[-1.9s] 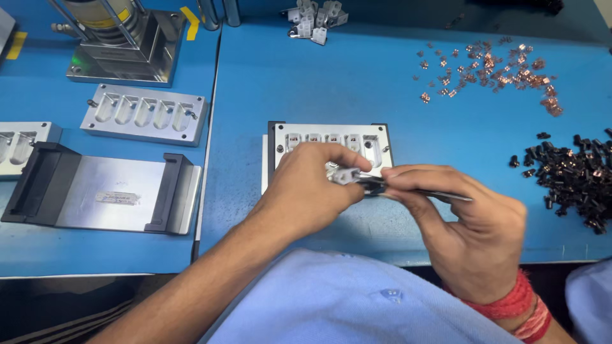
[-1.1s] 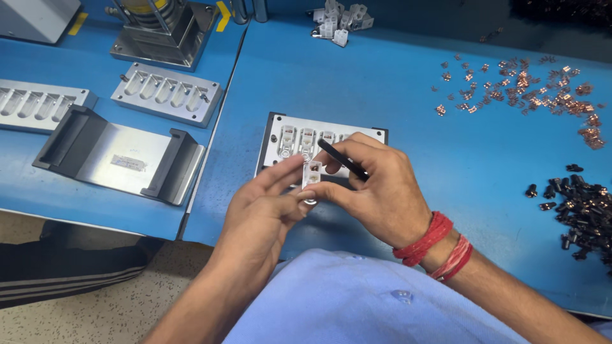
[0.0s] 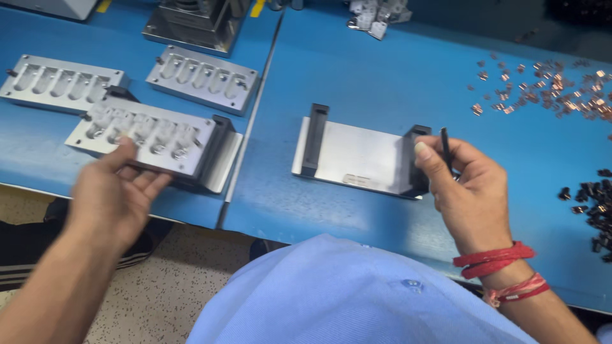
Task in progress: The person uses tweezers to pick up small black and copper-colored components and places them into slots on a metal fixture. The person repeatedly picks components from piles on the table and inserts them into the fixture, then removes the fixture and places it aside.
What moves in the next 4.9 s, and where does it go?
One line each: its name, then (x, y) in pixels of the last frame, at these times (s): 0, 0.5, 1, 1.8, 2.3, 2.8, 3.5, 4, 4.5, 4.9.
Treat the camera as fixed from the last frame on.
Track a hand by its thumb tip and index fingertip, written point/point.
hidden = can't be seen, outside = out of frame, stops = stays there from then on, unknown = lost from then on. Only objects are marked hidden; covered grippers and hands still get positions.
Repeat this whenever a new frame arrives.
black tweezers: (447, 155) (383, 164) (449, 214) (542, 154) (544, 124) (522, 145) (462, 143) (373, 111) (426, 139) (481, 168)
five-slot metal fixture plate: (142, 137) (169, 134) (169, 134) hidden hidden hidden hidden hidden hidden hidden
five-slot metal fixture plate: (203, 79) (199, 79) (271, 17) (375, 136) (351, 150) (356, 139) stops
white plastic switch housing: (184, 141) (214, 144) (214, 144) hidden hidden hidden hidden hidden hidden hidden
left hand: (127, 142)/(142, 142) (219, 103)/(198, 59) (287, 56)/(299, 11) (396, 178)/(410, 111) (370, 190)/(392, 128) (467, 83)/(483, 2) (483, 71)/(482, 27) (439, 47)/(423, 24) (509, 54)/(474, 52) (377, 212)/(365, 200)
right hand: (421, 149)/(417, 146) (358, 158)/(361, 151) (429, 204)/(429, 199) (529, 165)/(528, 151) (539, 129)/(545, 114) (521, 153)/(522, 140) (441, 139)/(440, 138) (371, 127)/(358, 119) (379, 113)/(374, 108) (447, 173)/(455, 171)

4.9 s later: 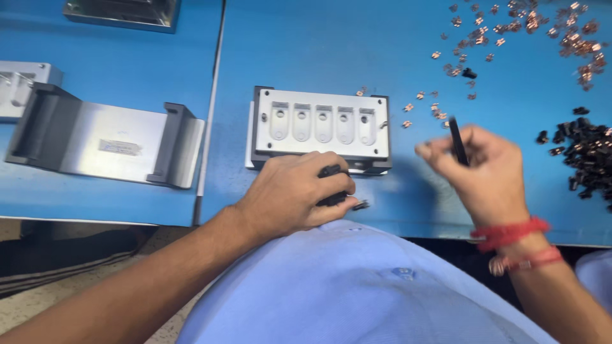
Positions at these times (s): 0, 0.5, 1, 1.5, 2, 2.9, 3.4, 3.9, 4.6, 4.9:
black tweezers: (458, 143) (407, 185) (431, 180) (433, 173) (411, 186) (444, 75) (451, 29) (441, 97) (438, 104) (436, 189)
white plastic switch housing: hidden hidden hidden hidden hidden hidden hidden hidden (390, 106) (378, 153)
handful of small black plastic parts: (335, 186) (324, 202) (308, 188) (326, 195) (310, 179) (321, 195) stops
left hand: (353, 206)/(340, 195) (350, 198)/(339, 187) (385, 224)/(382, 190) (339, 237)/(299, 172) (358, 198)/(352, 174) (390, 124)/(372, 72) (342, 120)/(327, 41) unknown
right hand: (424, 152)/(431, 149) (384, 193)/(383, 178) (407, 190)/(407, 177) (409, 192)/(410, 178) (390, 197)/(396, 186) (420, 93)/(419, 81) (444, 47)/(437, 50) (426, 104)/(420, 107) (408, 123)/(416, 119) (426, 188)/(425, 176)

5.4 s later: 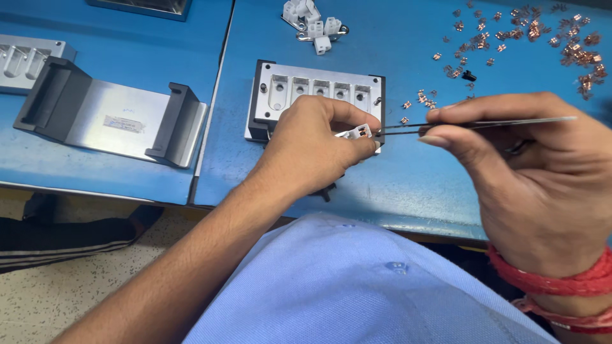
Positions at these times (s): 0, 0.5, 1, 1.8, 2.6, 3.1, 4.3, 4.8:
black tweezers: (473, 126) (364, 133) (436, 108) (423, 128) (353, 131) (492, 114) (432, 58) (530, 109)
white plastic switch housing: (356, 134) (299, 144) (278, 88) stops
white plastic switch housing: hidden hidden hidden hidden hidden hidden (364, 60) (372, 120)
left hand: (370, 150)/(370, 133) (304, 159)/(319, 136) (284, 101)/(276, 74) (262, 172)/(263, 162) (286, 135)/(301, 141) (408, 100)/(414, 98) (376, 75)/(387, 39) (385, 134)/(385, 115)
right hand: (435, 131)/(454, 112) (331, 145)/(335, 124) (400, 103)/(410, 89) (400, 134)/(413, 124) (316, 139)/(325, 108) (439, 128)/(459, 101) (392, 74)/(405, 67) (488, 138)/(501, 119)

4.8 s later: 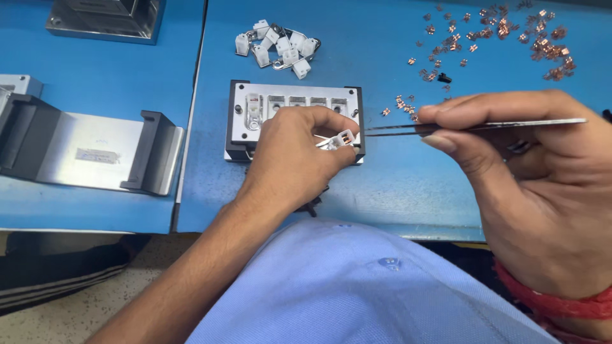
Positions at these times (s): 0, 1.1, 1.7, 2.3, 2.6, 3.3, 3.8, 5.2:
black tweezers: (475, 126) (409, 112) (407, 144) (461, 142) (441, 165) (390, 171) (397, 154) (475, 136)
white plastic switch housing: (338, 141) (278, 111) stops
white plastic switch housing: hidden hidden hidden hidden (293, 71) (342, 141) (327, 156) (312, 117)
left hand: (353, 153)/(352, 133) (242, 189)/(245, 172) (293, 157)/(307, 160) (355, 104)/(358, 97) (297, 80)/(300, 61) (356, 153)/(358, 128) (345, 162)/(355, 133) (378, 159)/(370, 156)
right hand: (442, 155)/(452, 137) (382, 112)/(393, 98) (358, 159)/(362, 130) (415, 135)/(437, 111) (405, 155)/(410, 145) (384, 168)/(384, 158) (377, 149)/(384, 131) (430, 140)/(433, 133)

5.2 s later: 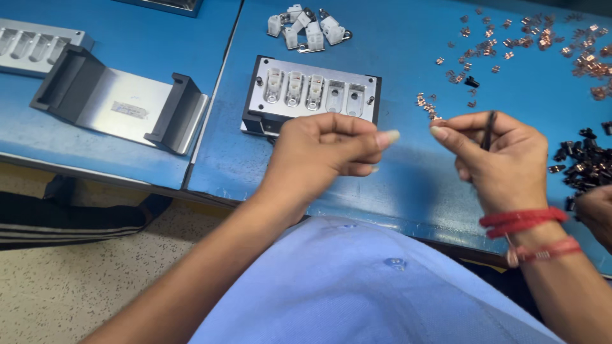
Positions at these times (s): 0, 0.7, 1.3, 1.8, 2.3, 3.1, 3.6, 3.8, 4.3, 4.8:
black tweezers: (489, 132) (442, 144) (502, 99) (440, 144) (477, 116) (487, 115) (460, 161) (437, 178) (448, 139) (482, 103)
white plastic switch housing: hidden hidden (378, 82) (359, 126) (350, 85) (336, 92) stops
white plastic switch housing: hidden hidden hidden hidden hidden (318, 42) (318, 42) (318, 42) (318, 42) (369, 31)
left hand: (377, 140)/(372, 138) (360, 64)/(364, 42) (401, 89)/(384, 70) (368, 138)/(376, 115) (352, 104)/(356, 82) (338, 165)/(336, 159) (330, 159)/(341, 152) (343, 155)/(355, 140) (378, 131)/(377, 102) (358, 50)/(352, 35)
right hand: (440, 132)/(445, 125) (387, 152)/(399, 140) (432, 117)/(442, 109) (416, 148)/(422, 136) (441, 117)/(461, 100) (447, 120)/(462, 117) (429, 160)/(439, 152) (409, 173)/(414, 164) (403, 142)/(405, 124) (427, 109)/(435, 99)

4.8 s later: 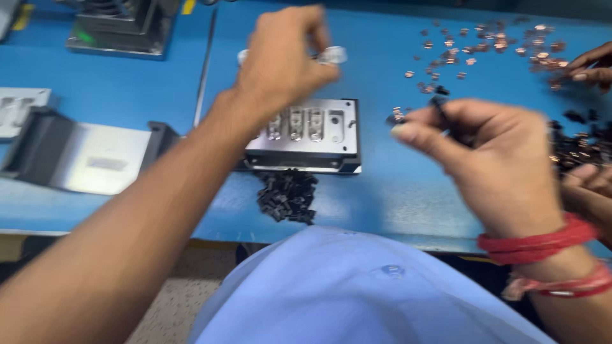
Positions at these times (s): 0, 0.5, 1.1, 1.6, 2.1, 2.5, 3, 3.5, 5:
black tweezers: (446, 119) (418, 166) (395, 155) (383, 129) (399, 81) (361, 122) (367, 147) (462, 184) (434, 123)
five-slot metal fixture plate: (296, 126) (296, 126) (296, 126) (296, 126) (266, 110) (60, 147) (63, 132) hidden hidden
five-slot metal fixture plate: hidden hidden (114, 84) (114, 84) (114, 84) (114, 84) (114, 84) (129, 73) (283, 118)
white plastic switch housing: (243, 116) (243, 116) (243, 116) (243, 116) (209, 104) (2, 140) (19, 127) hidden hidden
white plastic switch housing: (274, 126) (274, 126) (274, 126) (274, 126) (236, 107) (30, 143) (48, 131) hidden hidden
white plastic switch housing: (295, 124) (295, 124) (295, 124) (295, 124) (264, 107) (65, 143) (75, 134) hidden hidden
white plastic switch housing: (316, 124) (316, 124) (316, 124) (316, 124) (287, 112) (85, 147) hidden hidden hidden
white plastic switch housing: (331, 56) (342, 154) (298, 160) (332, 148) (310, 116) (119, 149) hidden hidden hidden
left hand: (323, 74)/(315, 60) (349, 165)/(362, 141) (314, 173)/(322, 151) (324, 177)/(323, 125) (252, 123)/(261, 120) (61, 154)/(78, 153) (206, 89)/(203, 42) (148, 107)/(162, 49) (320, 207)/(324, 188)
right hand: (396, 130)/(402, 119) (378, 154)/(379, 152) (366, 167)/(371, 153) (336, 162)/(349, 132) (350, 114)/(368, 79) (323, 137)/(334, 111) (339, 156)/(341, 142) (435, 187)/(431, 177) (398, 133)/(404, 131)

